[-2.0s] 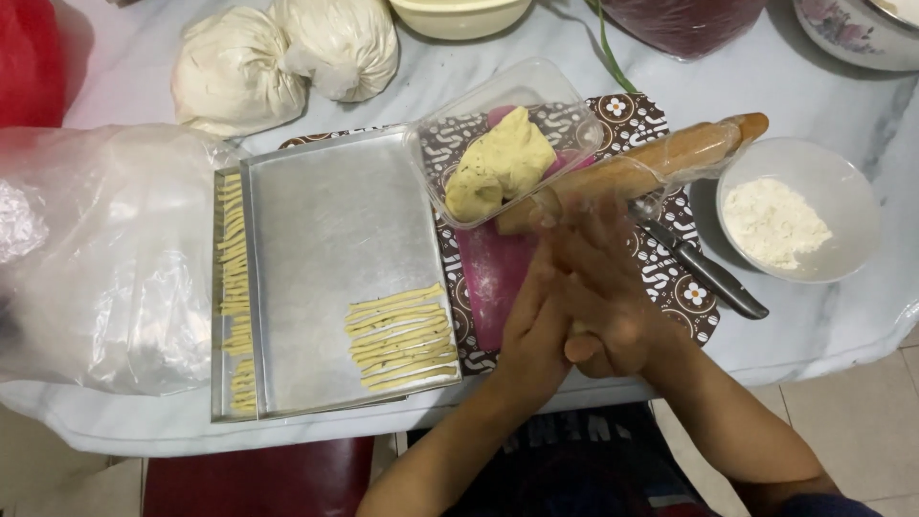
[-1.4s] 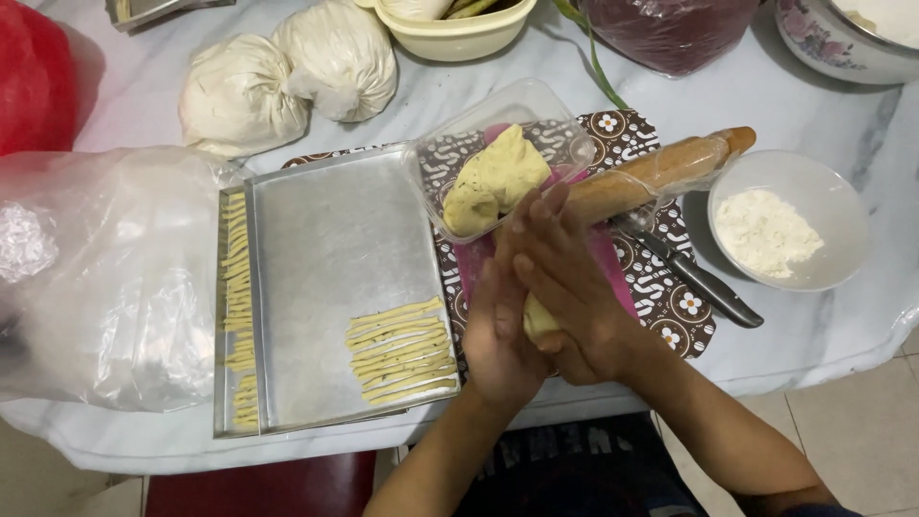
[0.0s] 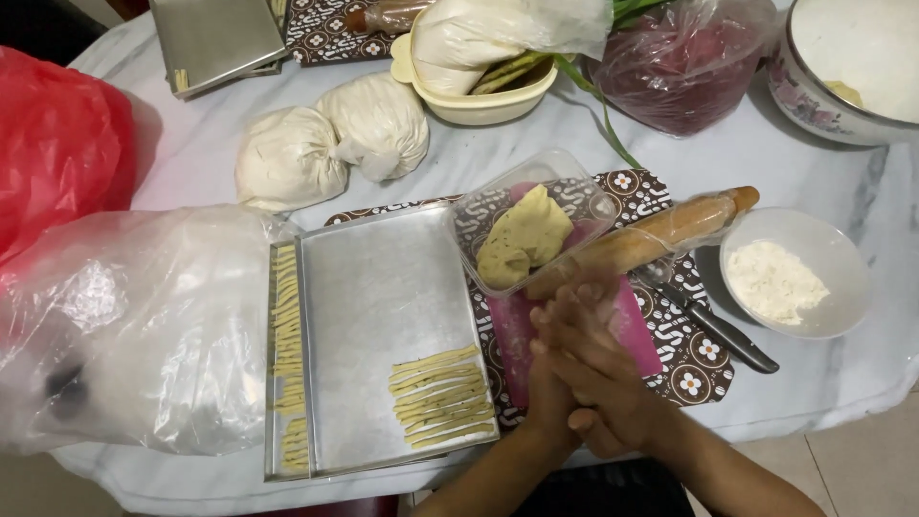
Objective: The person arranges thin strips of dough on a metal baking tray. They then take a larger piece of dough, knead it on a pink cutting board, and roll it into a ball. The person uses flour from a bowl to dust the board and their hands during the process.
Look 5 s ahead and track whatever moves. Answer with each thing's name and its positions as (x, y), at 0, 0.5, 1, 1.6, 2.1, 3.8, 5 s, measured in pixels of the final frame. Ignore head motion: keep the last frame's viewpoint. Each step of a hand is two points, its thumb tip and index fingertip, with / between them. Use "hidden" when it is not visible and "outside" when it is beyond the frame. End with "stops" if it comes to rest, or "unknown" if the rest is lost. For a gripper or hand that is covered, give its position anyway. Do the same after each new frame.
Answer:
small yellow dough ball: hidden hidden hidden (608, 380) (600, 386) (574, 365) (591, 370)
left hand: (560, 337)/(552, 298) (538, 300)/(585, 263) (539, 326)/(569, 292) (565, 341)/(593, 291) (578, 337)/(566, 279) (542, 298)/(579, 269) (544, 341)/(551, 274)
right hand: (580, 430)/(543, 347) (568, 410)/(543, 359) (580, 409)/(548, 369) (626, 395)/(588, 301) (606, 422)/(586, 321) (582, 400)/(561, 314) (590, 357)/(575, 297)

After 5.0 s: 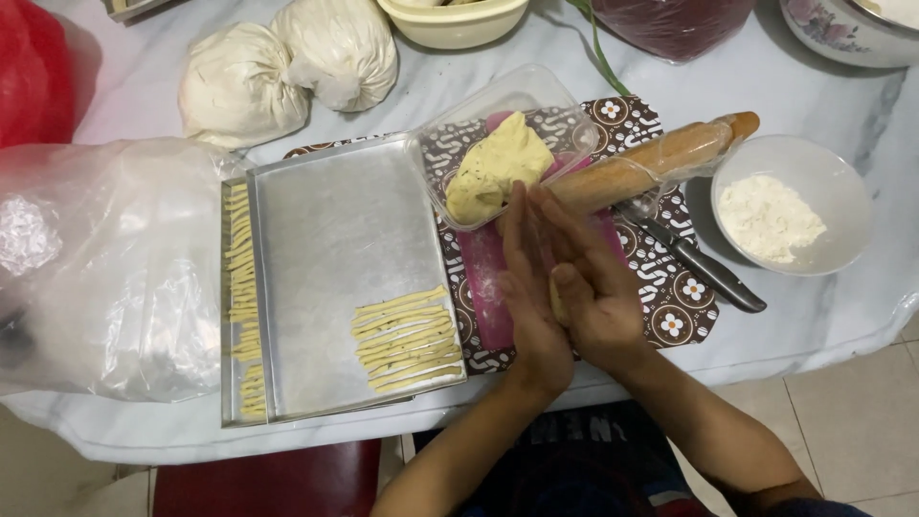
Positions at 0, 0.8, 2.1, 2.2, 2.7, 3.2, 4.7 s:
small yellow dough ball: (559, 299) (567, 304) (582, 277) (585, 275) hidden hidden (554, 305)
left hand: (505, 267)/(519, 195) (516, 264)/(557, 219) (470, 240)/(541, 192) (496, 232)/(563, 192) (549, 266)/(548, 230) (503, 229)/(536, 203) (552, 259)/(561, 232)
right hand: (557, 283)/(543, 217) (562, 318)/(543, 264) (562, 300)/(560, 246) (557, 304)/(558, 245) (543, 297)/(491, 238) (525, 299)/(507, 256) (605, 252)/(590, 203)

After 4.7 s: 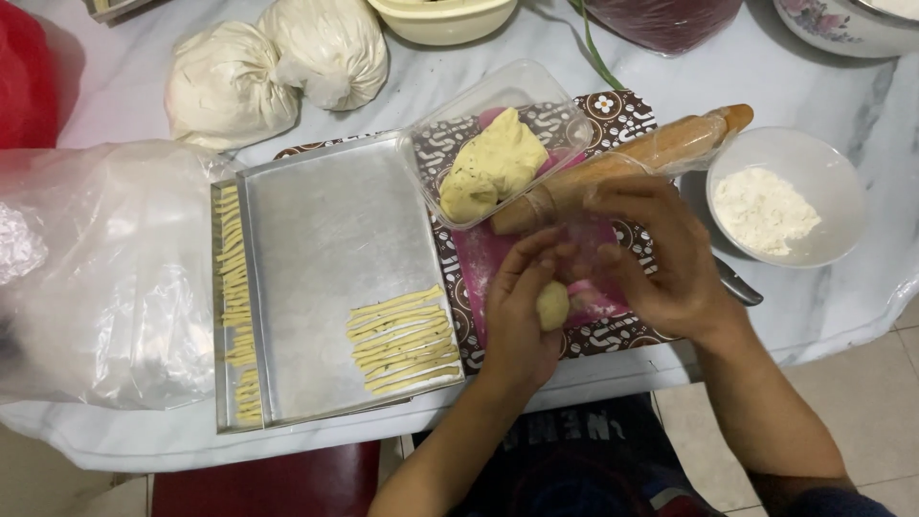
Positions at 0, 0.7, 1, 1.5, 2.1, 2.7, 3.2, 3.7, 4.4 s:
small yellow dough ball: (551, 304) (547, 312) (550, 315) (551, 315) (543, 311) (541, 313) (529, 302) (563, 295) (614, 315)
clear plastic container of dough: (498, 146) (486, 135) (477, 109) (466, 111) (476, 107) stops
plastic-wrapped wooden rolling pin: (623, 167) (623, 167) (623, 167) (623, 167) (618, 163) (611, 148) (593, 149) stops
black-handled knife: (696, 256) (696, 256) (696, 256) (696, 256) (696, 256) (696, 256) (683, 230) stops
left hand: (549, 258)/(558, 230) (545, 268)/(568, 255) (551, 268)/(572, 262) (552, 268)/(573, 263) (543, 265)/(562, 259) (541, 268)/(560, 261) (513, 257)/(538, 251) (486, 259)/(524, 212) (549, 286)/(556, 227)
right hand: (602, 251)/(587, 201) (539, 153)/(568, 156) (537, 128)/(552, 135) (517, 151)/(524, 120) (631, 192)/(600, 142) (625, 170)/(594, 137) (601, 172)/(576, 127) (529, 318)/(523, 241) (604, 313)/(573, 248)

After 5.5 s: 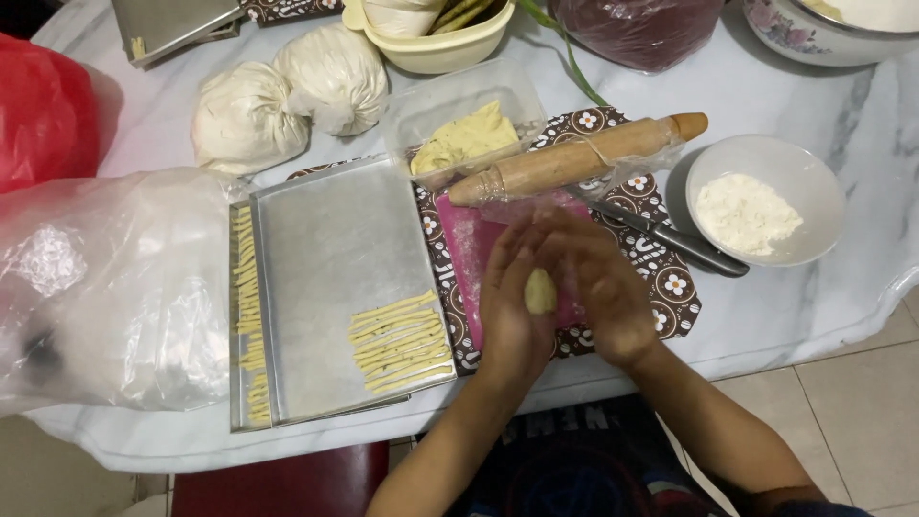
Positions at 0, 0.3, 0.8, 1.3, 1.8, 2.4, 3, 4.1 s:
small yellow dough ball: (540, 292) (553, 306) (549, 289) (560, 296) (558, 295) (555, 293) (533, 312) (491, 283)
left hand: (536, 251)/(536, 216) (524, 248)/(550, 219) (539, 250)/(549, 212) (529, 250)/(559, 220) (520, 247)/(545, 218) (518, 247)/(563, 225) (513, 281)/(520, 238) (482, 267)/(483, 250)
right hand: (605, 289)/(538, 234) (547, 268)/(527, 231) (590, 270)/(560, 239) (571, 273)/(558, 248) (532, 291)/(510, 238) (548, 296)/(531, 256) (515, 321)/(494, 255) (744, 213)/(739, 212)

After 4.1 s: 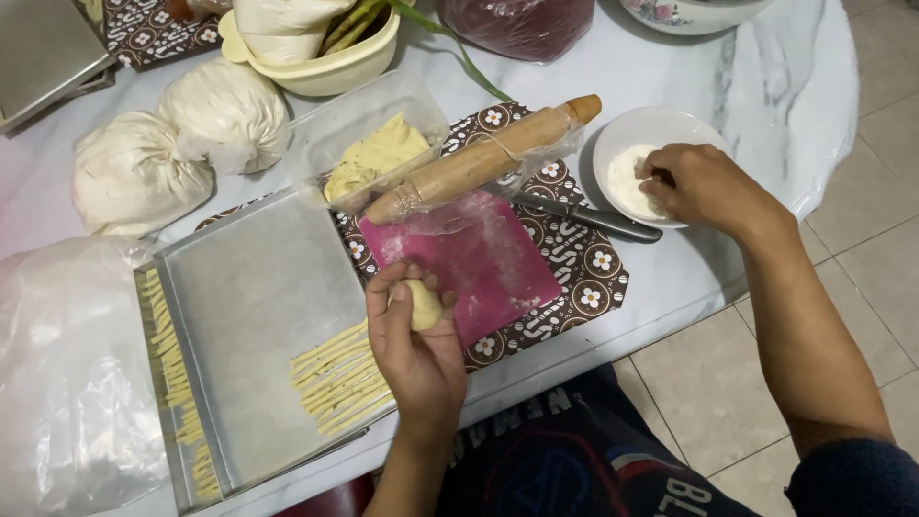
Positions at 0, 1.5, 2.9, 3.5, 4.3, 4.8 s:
small yellow dough ball: (419, 304) (363, 344) (367, 349) (375, 346) stops
left hand: (406, 290)/(405, 273) (342, 330)/(341, 311) (340, 332)/(346, 317) (351, 329)/(356, 314) (351, 327)/(356, 314) (341, 329)/(351, 309)
right hand: (648, 186)/(645, 185) (453, 344)/(429, 292) (427, 363)/(405, 310) (455, 287)/(451, 229) (421, 349)/(398, 294) (423, 373)/(400, 324)

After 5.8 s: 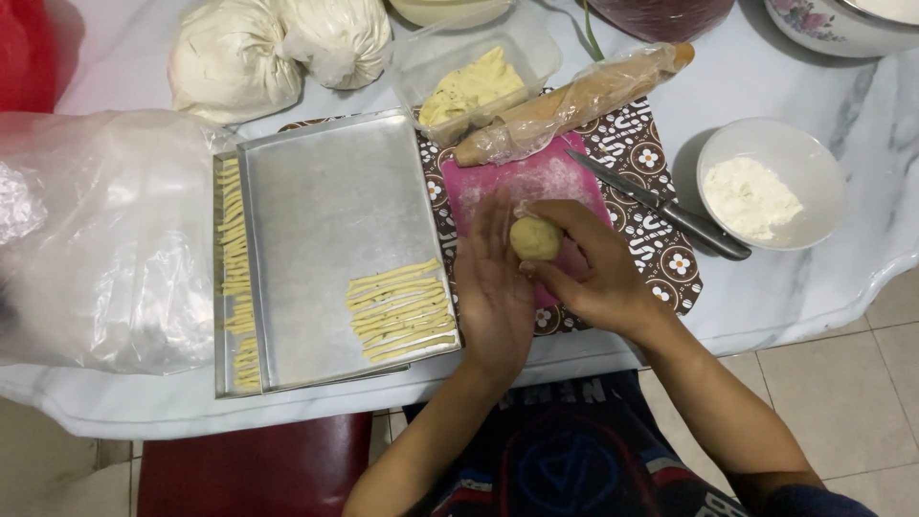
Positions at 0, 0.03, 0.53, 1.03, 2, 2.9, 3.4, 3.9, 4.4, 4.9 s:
small yellow dough ball: (534, 238) (535, 237) (532, 259) (540, 262) (560, 269) (547, 277) (545, 265) stops
left hand: (458, 238)/(488, 195) (462, 236)/(494, 195) (514, 239)/(523, 196) (532, 245)/(537, 203) (566, 267)/(558, 221) (527, 217)/(520, 170) (483, 203)/(565, 202) (480, 324)/(455, 241) (488, 245)/(522, 184) (504, 205)/(524, 170)
right hand: (522, 266)/(525, 208) (521, 265)/(526, 206) (577, 212)/(548, 164) (525, 259)/(486, 171) (561, 287)/(533, 187) (657, 236)/(574, 137) (563, 278)/(544, 188) (555, 255)/(521, 162) (534, 318)/(475, 229) (558, 243)/(555, 188)

